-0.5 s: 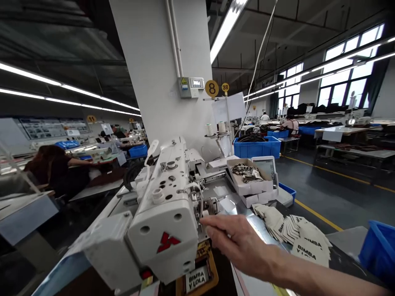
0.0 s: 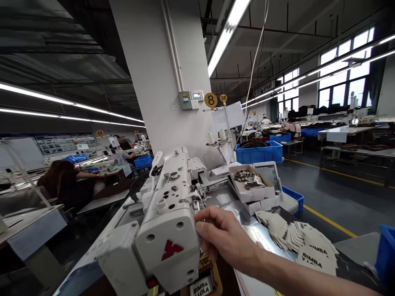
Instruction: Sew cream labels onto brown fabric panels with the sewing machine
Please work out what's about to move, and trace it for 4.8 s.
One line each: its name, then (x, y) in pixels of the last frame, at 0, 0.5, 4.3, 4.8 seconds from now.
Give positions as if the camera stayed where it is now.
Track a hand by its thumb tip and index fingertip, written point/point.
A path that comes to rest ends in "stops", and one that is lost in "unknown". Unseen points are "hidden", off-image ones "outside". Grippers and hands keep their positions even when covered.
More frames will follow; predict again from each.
brown fabric panel with cream label: (226, 281) outside hidden hidden
white template board with pink and yellow tape: (253, 288) outside outside outside
small white backing sheet: hidden hidden (229, 208) (237, 218)
right hand: (198, 226)/(195, 228) (220, 269)/(215, 271) (233, 216)/(235, 211) (238, 216)/(243, 214)

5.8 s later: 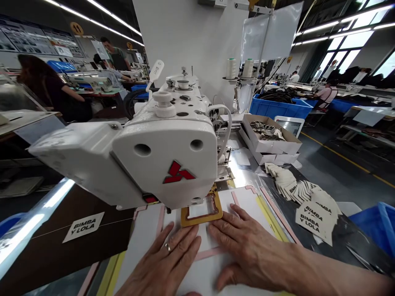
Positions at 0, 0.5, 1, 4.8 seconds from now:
white template board with pink and yellow tape: (204, 259) (202, 259) (200, 261) (221, 281)
small white backing sheet: (201, 222) (200, 212) (199, 212) (202, 210)
left hand: outside/(203, 242) outside/(202, 232) (203, 291)/(199, 230) outside
right hand: outside/(207, 230) outside/(202, 229) (202, 295)/(197, 221) outside

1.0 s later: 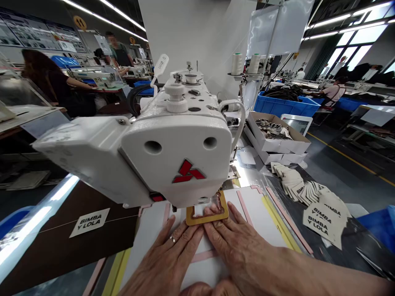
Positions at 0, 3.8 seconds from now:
white template board with pink and yellow tape: (205, 259) (234, 287)
left hand: (209, 290)/(206, 229) outside
right hand: (208, 295)/(202, 219) outside

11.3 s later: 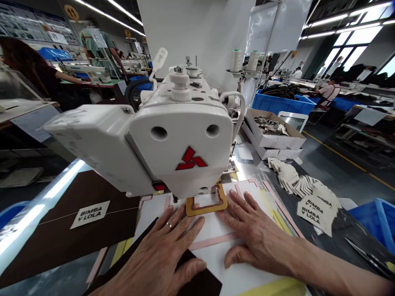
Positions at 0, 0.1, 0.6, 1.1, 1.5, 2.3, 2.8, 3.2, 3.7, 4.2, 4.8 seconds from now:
plain brown fabric panel: (182, 275) (181, 276) (182, 276) (183, 273) (182, 272) (183, 270) (182, 268) (183, 266) (182, 269) stops
left hand: (200, 262)/(207, 219) (200, 262)/(207, 216) (199, 262)/(208, 218) (201, 265)/(205, 215) (196, 260)/(202, 226) (198, 261)/(201, 216) (198, 259)/(202, 213) (198, 260)/(203, 214) (200, 260)/(203, 215) (199, 258)/(204, 212) (200, 257)/(205, 211)
right hand: (225, 267)/(214, 212) (225, 270)/(214, 212) (227, 276)/(213, 215) (228, 276)/(216, 222) (242, 287)/(220, 224) (232, 283)/(216, 213) (228, 280)/(216, 211) (230, 285)/(219, 213) (228, 278)/(214, 212) (225, 269)/(215, 212) (225, 276)/(217, 213)

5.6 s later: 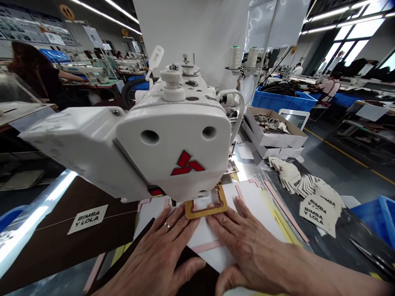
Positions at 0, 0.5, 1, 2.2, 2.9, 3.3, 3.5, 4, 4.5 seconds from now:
plain brown fabric panel: (181, 275) (182, 276) (179, 283) (197, 281) (207, 259) (220, 242) (223, 239) (208, 231) (204, 223)
white template board with pink and yellow tape: (209, 251) (209, 251) (214, 252) (256, 228) (256, 228) (256, 228) (256, 228) (207, 281) (209, 271)
left hand: (198, 260)/(203, 216) (199, 259)/(204, 215) (199, 260)/(204, 216) (168, 243)/(169, 225) (180, 216)/(155, 235) unknown
right hand: (214, 295)/(206, 217) (212, 291)/(205, 217) (223, 265)/(218, 206) (235, 240)/(235, 245) (240, 211)/(245, 220) (235, 182)/(238, 188) (240, 196)/(236, 190) (236, 268)/(228, 219) (234, 252)/(226, 207)

